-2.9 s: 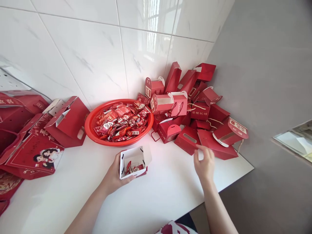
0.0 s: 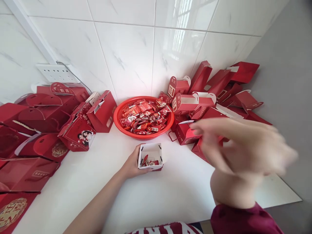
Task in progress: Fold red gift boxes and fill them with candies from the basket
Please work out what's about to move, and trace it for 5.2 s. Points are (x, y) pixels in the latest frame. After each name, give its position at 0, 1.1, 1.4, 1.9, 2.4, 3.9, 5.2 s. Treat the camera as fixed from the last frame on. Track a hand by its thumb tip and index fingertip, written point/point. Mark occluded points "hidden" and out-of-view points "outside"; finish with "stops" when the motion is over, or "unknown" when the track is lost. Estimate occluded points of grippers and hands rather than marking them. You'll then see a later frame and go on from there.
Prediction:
red and white wrapped candy: hidden hidden (150, 115) (156, 136) (151, 162) stops

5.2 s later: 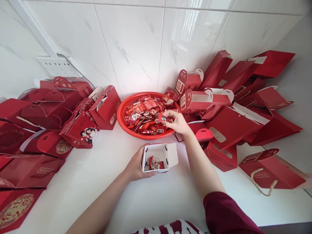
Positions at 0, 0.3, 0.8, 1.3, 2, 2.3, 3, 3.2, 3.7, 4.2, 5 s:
small red gift box with white interior: (156, 159) (157, 158) (159, 165) (159, 164) (160, 163) (160, 166) (155, 175) (146, 181) (66, 184) (32, 133) (33, 132)
small red wrapped candy: (162, 118) (162, 121) (159, 165) (159, 165) hidden hidden hidden hidden hidden hidden hidden
left hand: (156, 174)/(152, 145) (156, 173)/(152, 145) (148, 174)/(149, 143) (140, 159)/(146, 152) (151, 167)/(155, 155) (148, 166)/(153, 150) (159, 177)/(160, 154) (156, 192)/(154, 160) (71, 177)/(55, 158) (51, 128)/(22, 122) (51, 122)/(27, 116)
right hand: (162, 122)/(163, 117) (162, 127)/(162, 122) (168, 148)/(165, 145) (187, 184)/(184, 157) (169, 165)/(171, 149) (166, 173)/(171, 148) (160, 182)/(154, 170) (163, 186)/(154, 179) (168, 180)/(160, 179) (168, 177)/(161, 176) (168, 177)/(161, 177)

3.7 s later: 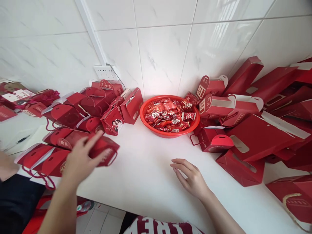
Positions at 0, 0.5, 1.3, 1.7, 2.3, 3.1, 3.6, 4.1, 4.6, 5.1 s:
small red gift box with white interior: (103, 150) (85, 115) (86, 114) (86, 114) hidden hidden hidden hidden hidden hidden
red gift box with arched printed flaps and dark cords: (216, 107) (216, 107) (216, 107) (216, 107) (216, 107) (215, 103) (197, 130) (170, 157) (171, 166) (167, 162)
left hand: (107, 147)/(99, 131) (96, 113)/(81, 106) (96, 109)/(84, 103) (96, 112)/(84, 103) (158, 161)/(166, 153) (165, 165)/(171, 152) (165, 165)/(171, 153) (156, 144)/(159, 144) (178, 162)/(176, 165) (159, 156)/(149, 160)
right hand: (178, 170)/(171, 167) (178, 168)/(172, 165) (178, 168)/(172, 166) (178, 169)/(172, 167) (213, 152)/(209, 144) (215, 109)/(216, 103) (252, 125)/(227, 136) (188, 158)/(189, 164) (182, 159)/(181, 164) (179, 160)/(175, 157)

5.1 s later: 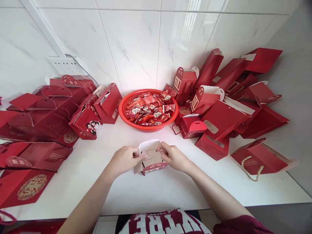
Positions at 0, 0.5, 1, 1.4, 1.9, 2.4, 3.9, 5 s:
red gift box with arched printed flaps and dark cords: (152, 158) (151, 151) (152, 150) (152, 149) (154, 148) (157, 156) (156, 152) (156, 152)
left hand: (143, 155)/(133, 160) (140, 148)/(133, 154) (140, 148)/(133, 152) (141, 148)/(134, 153) (141, 148)/(134, 153) (145, 153)/(148, 151) (154, 172)/(149, 135) (155, 170)/(150, 139)
right hand: (163, 153)/(159, 152) (169, 140)/(166, 139) (166, 149)/(162, 147) (171, 143)/(170, 142) (172, 154)/(167, 154) (172, 149)/(168, 146) (160, 174)/(161, 135) (159, 171)/(162, 133)

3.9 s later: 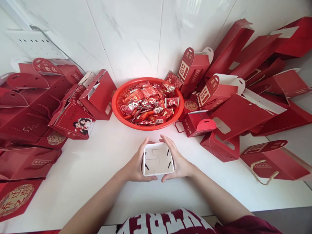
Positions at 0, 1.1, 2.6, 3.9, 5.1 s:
red gift box with arched printed flaps and dark cords: (158, 160) (157, 159) (156, 152) (149, 148) (149, 149)
red candy packet with round white logo: hidden hidden hidden (165, 103) (172, 101)
left hand: (156, 182)/(149, 138) (157, 180)/(151, 143) (157, 171)/(149, 138) (148, 165)/(141, 132) (149, 166)/(142, 133)
right hand: (163, 184)/(164, 138) (161, 180)/(164, 135) (159, 174)/(164, 132) (163, 103)/(163, 99) (168, 102)/(163, 96)

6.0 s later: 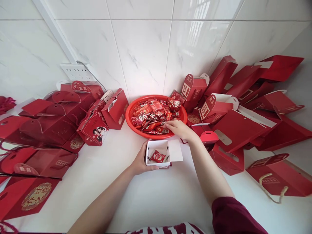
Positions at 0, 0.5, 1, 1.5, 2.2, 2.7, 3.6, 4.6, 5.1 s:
red candy packet: hidden hidden hidden hidden hidden (162, 119) (159, 156) stops
right hand: (167, 124)/(163, 128) (156, 132)/(159, 129) (159, 133)/(157, 131) (158, 127)/(153, 124) (158, 121)/(156, 124) (162, 123)/(159, 121) (161, 131)/(158, 135) (150, 133)/(147, 127) (152, 132)/(148, 132)

